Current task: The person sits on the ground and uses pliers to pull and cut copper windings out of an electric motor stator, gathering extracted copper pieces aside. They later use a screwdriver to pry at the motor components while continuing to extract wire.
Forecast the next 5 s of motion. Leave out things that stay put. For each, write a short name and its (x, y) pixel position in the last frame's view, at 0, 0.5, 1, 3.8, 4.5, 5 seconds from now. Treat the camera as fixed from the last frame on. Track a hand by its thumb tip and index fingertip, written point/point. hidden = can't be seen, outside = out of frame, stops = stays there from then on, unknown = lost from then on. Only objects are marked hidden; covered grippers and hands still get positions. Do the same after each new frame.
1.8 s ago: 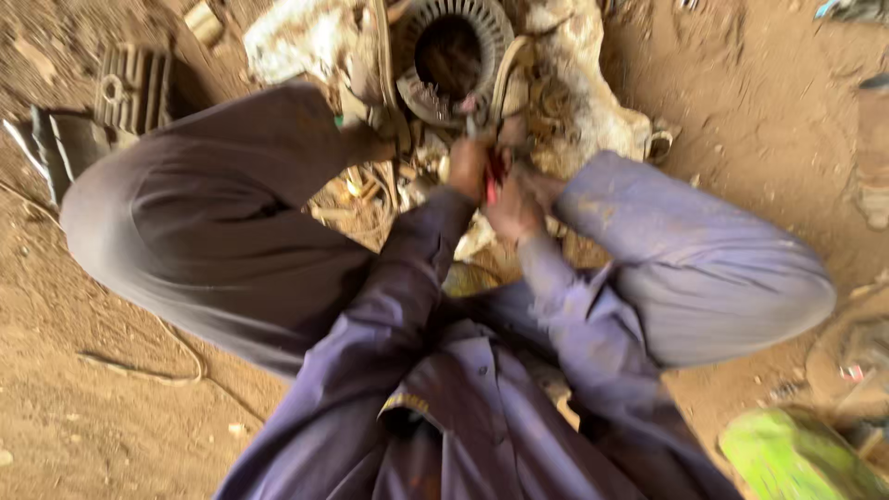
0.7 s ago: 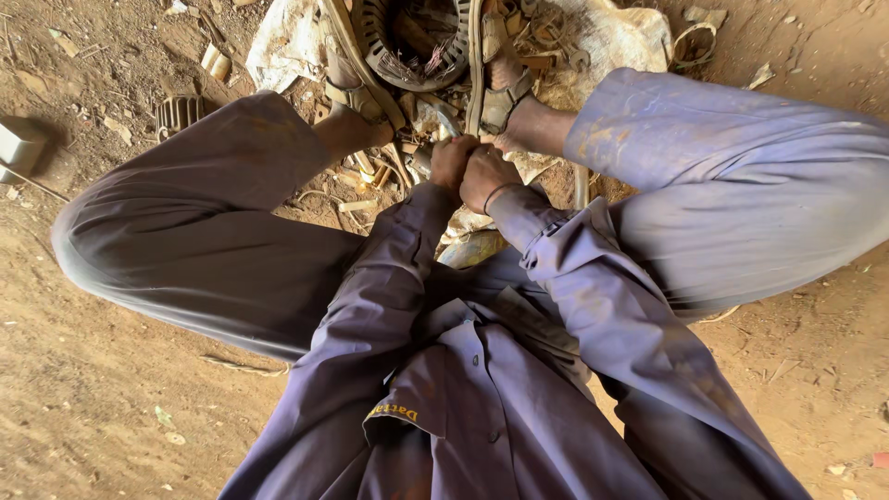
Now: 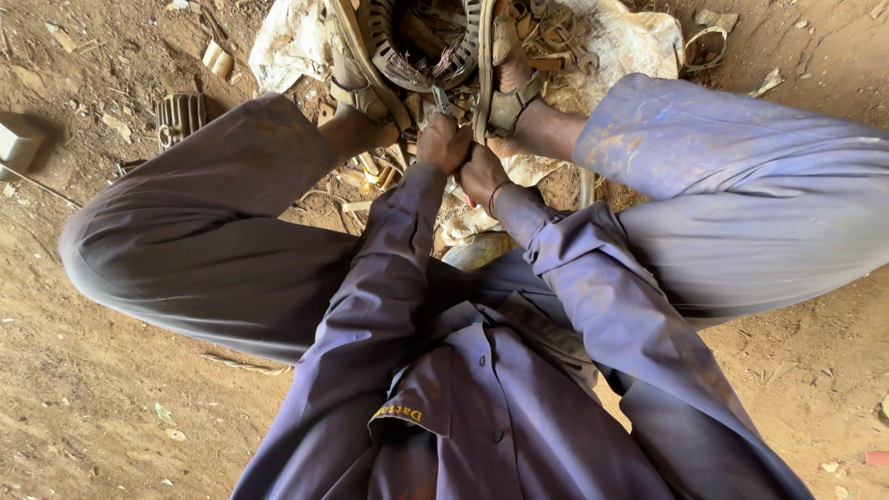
red-handled pliers: (449, 118) (462, 106) (480, 146) (556, 11) (557, 138) (560, 95)
round slotted motor stator: (424, 28) (424, 28) (442, 11) (468, 9) (460, 6) (460, 10)
left hand: (475, 113)/(457, 117) (483, 102)/(470, 126) (457, 69)/(417, 0) (430, 12)/(429, 25) (437, 11)/(424, 16) (433, 17)/(422, 21)
right hand: (452, 159)/(447, 159) (463, 144)/(458, 137) (483, 176)/(473, 134) (558, 94)/(566, 75) (570, 143)/(570, 136) (588, 126)/(590, 123)

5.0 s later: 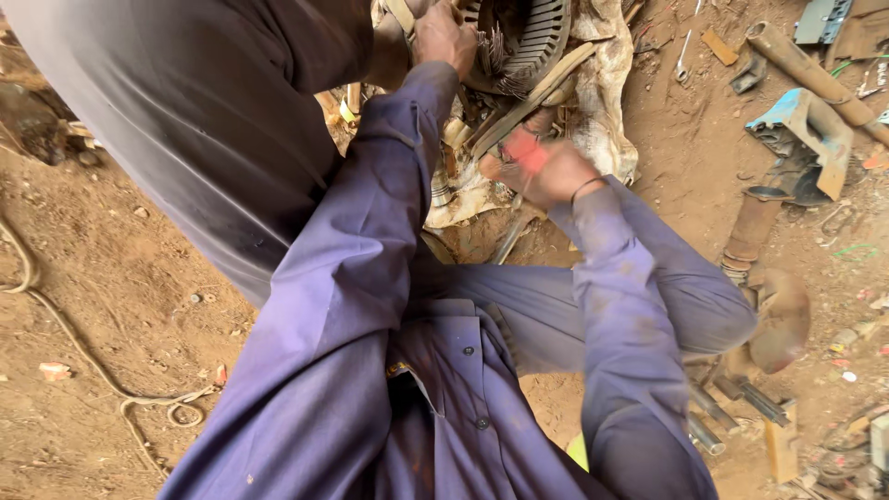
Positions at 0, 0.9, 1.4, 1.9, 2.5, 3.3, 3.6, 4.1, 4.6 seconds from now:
red-handled pliers: (521, 144) (490, 162) (513, 137) (491, 134) (487, 125) (483, 127) (479, 127) (471, 131) (476, 125)
left hand: (473, 15)/(457, 9) (473, 12)/(460, 7) (463, 43)/(451, 45) (486, 136)/(482, 145) (484, 117)/(484, 114) (487, 103)/(479, 122) (495, 102)/(486, 142) (495, 108)/(477, 136) (505, 125)/(500, 130)
right hand: (529, 179)/(529, 177) (520, 187)/(522, 180) (506, 179)/(506, 168) (474, 170)/(480, 161) (480, 157)/(470, 154) (473, 151)/(466, 152) (471, 167)/(465, 168) (457, 163)/(454, 161) (467, 163)/(487, 141)

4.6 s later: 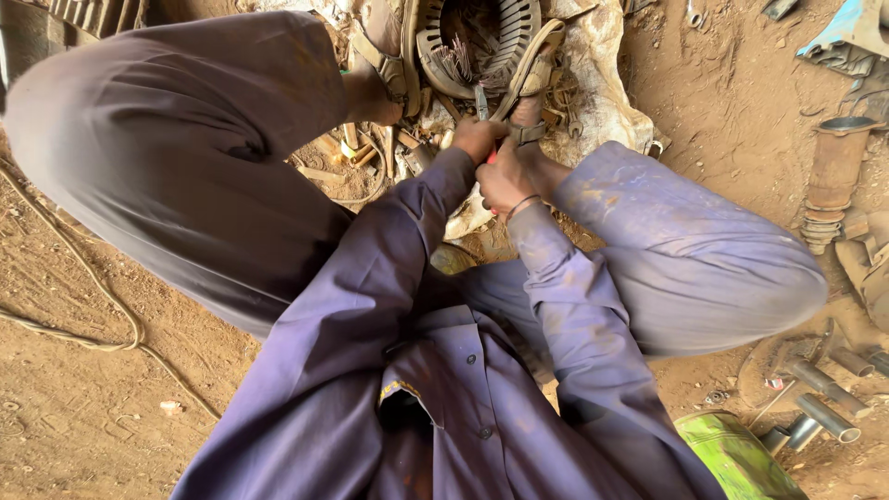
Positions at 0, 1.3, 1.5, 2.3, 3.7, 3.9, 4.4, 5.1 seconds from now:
red-handled pliers: (486, 132) (488, 184) (495, 160) (498, 144) (500, 148) (504, 141) (507, 137) (505, 214)
bunch of copper wire pieces: hidden hidden hidden (455, 96) (444, 122) (442, 112) (436, 103) (449, 111)
left hand: (515, 125)/(513, 130) (433, 70)/(448, 71) (418, 74)/(432, 75) (470, 108)/(478, 119) (454, 131)/(458, 128) (448, 121)/(452, 123) (450, 110)/(456, 119) (469, 122)/(474, 115)
right hand: (483, 170)/(502, 144) (492, 243)/(491, 218) (487, 207)/(488, 179) (485, 190)/(491, 169) (491, 187)/(490, 165) (495, 181)/(495, 156) (497, 174)/(498, 151) (513, 268)/(513, 246)

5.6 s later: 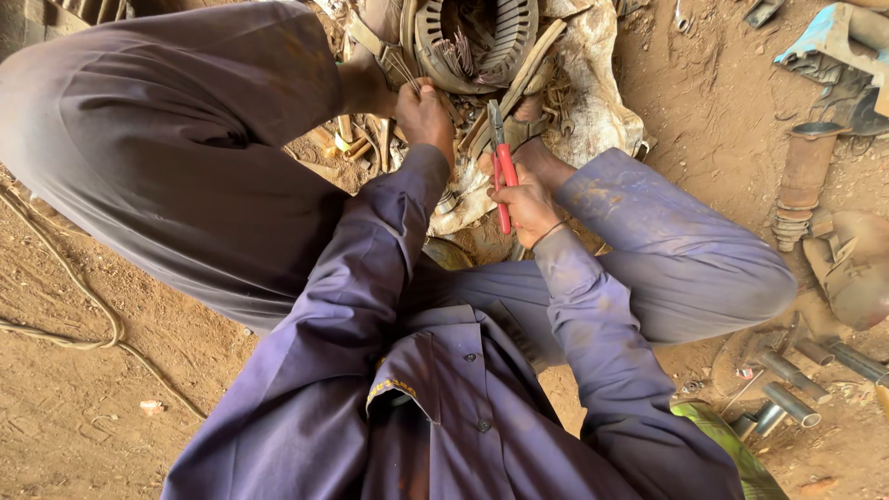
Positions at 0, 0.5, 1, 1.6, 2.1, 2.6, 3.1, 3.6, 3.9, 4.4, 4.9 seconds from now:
red-handled pliers: (501, 158) (507, 137) (510, 136) (565, 225) (501, 207) (491, 143) (491, 134) (508, 219) (504, 192) (498, 138) (506, 126)
bunch of copper wire pieces: (407, 75) (424, 78) (430, 76) (440, 85) (396, 76) (410, 69) (417, 70) (456, 103) (385, 70) (417, 75) (419, 73)
left hand: (424, 85)/(432, 82) (443, 92)/(447, 94) (450, 92)/(453, 91) (466, 96)/(470, 101) (422, 85)/(429, 81) (428, 78)/(438, 81) (434, 76)/(441, 87) (474, 115)/(485, 116) (409, 85)/(416, 84) (435, 85)/(441, 91) (438, 83)/(444, 86)
right hand: (494, 193)/(492, 171) (497, 177)/(504, 160) (503, 168)/(501, 151) (546, 276)/(545, 233) (501, 252)/(499, 221) (477, 183)/(483, 166) (476, 171)/(483, 154) (507, 263)/(513, 250) (498, 230)/(502, 218) (490, 173)/(488, 153) (498, 129)/(498, 136)

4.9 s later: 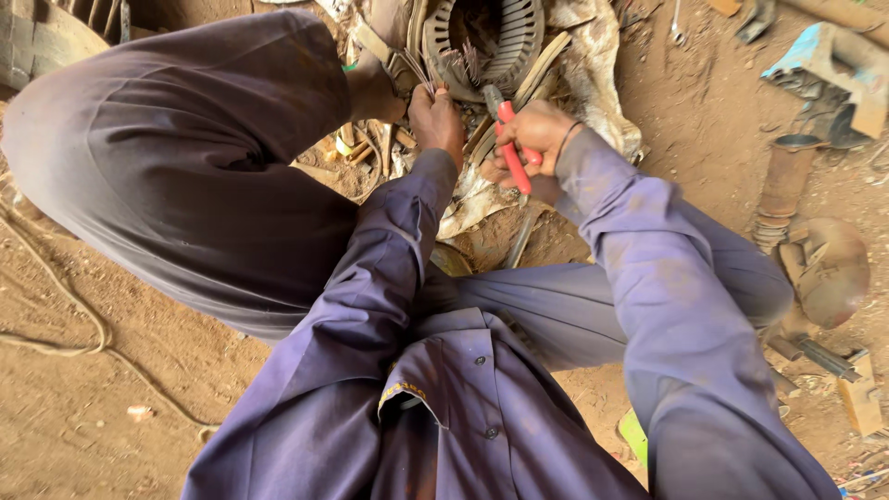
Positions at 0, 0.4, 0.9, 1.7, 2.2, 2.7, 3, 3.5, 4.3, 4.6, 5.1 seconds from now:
red-handled pliers: (508, 132) (496, 138) (499, 179) (544, 209) (539, 200) (530, 192) (534, 191) (539, 187) (518, 184) (497, 153) (508, 139)
bunch of copper wire pieces: (421, 75) (427, 74) (471, 96) (442, 97) (451, 88) (451, 87) (455, 85) (462, 88) (426, 106) (415, 90) (465, 103)
left hand: (440, 86)/(446, 89) (443, 85)/(448, 93) (482, 105)/(494, 111) (462, 111)/(458, 104) (482, 85)/(482, 104) (481, 93)/(480, 104) (476, 92)/(477, 103) (497, 105)/(501, 106) (435, 125)/(440, 121) (437, 109)/(441, 110) (489, 112)/(484, 128)
right hand: (501, 134)/(500, 141) (489, 162)/(489, 148) (487, 208)/(486, 193) (534, 254)/(532, 209) (530, 239)/(526, 205) (523, 234)/(522, 212) (525, 229)/(524, 212) (530, 225)/(527, 192) (513, 219)/(503, 186) (500, 185)/(486, 159) (513, 162)/(500, 150)

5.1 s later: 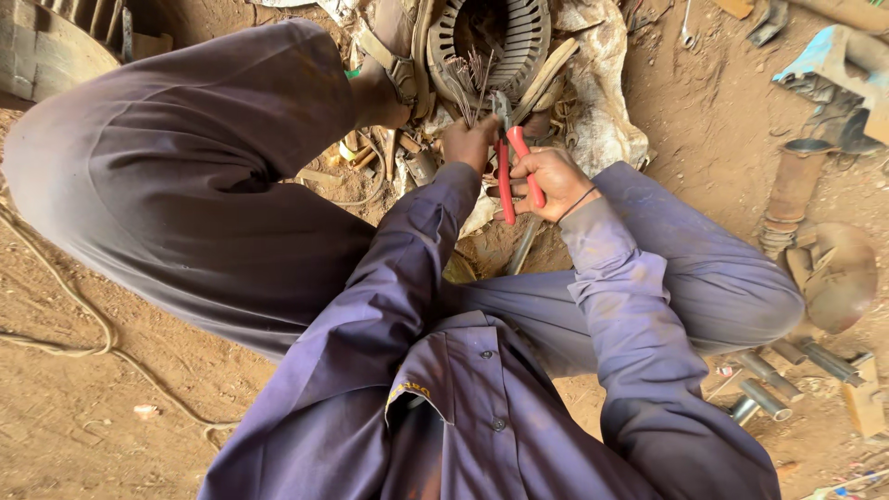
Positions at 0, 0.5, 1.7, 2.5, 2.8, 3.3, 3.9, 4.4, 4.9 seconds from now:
red-handled pliers: (511, 144) (527, 211) (544, 199) (553, 177) (548, 174) (508, 180) (484, 143) (474, 137) (491, 137)
bunch of copper wire pieces: (468, 106) (480, 81) (494, 97) (480, 182) (490, 179) (420, 76) (437, 40) (440, 38) (407, 19)
left hand: (493, 116)/(488, 131) (497, 83)/(489, 114) (518, 124)/(512, 137) (498, 197)/(492, 215) (510, 197)/(518, 198) (442, 92)/(450, 105) (442, 52)/(460, 65) (447, 50)/(470, 67) (423, 30)/(433, 38)
right hand: (517, 167)/(504, 154) (530, 254)/(516, 221) (523, 241)/(528, 229) (533, 203)/(528, 190) (519, 205)/(520, 199) (496, 204)/(493, 212) (470, 179)/(481, 184) (457, 167)/(466, 178) (470, 171)/(476, 172)

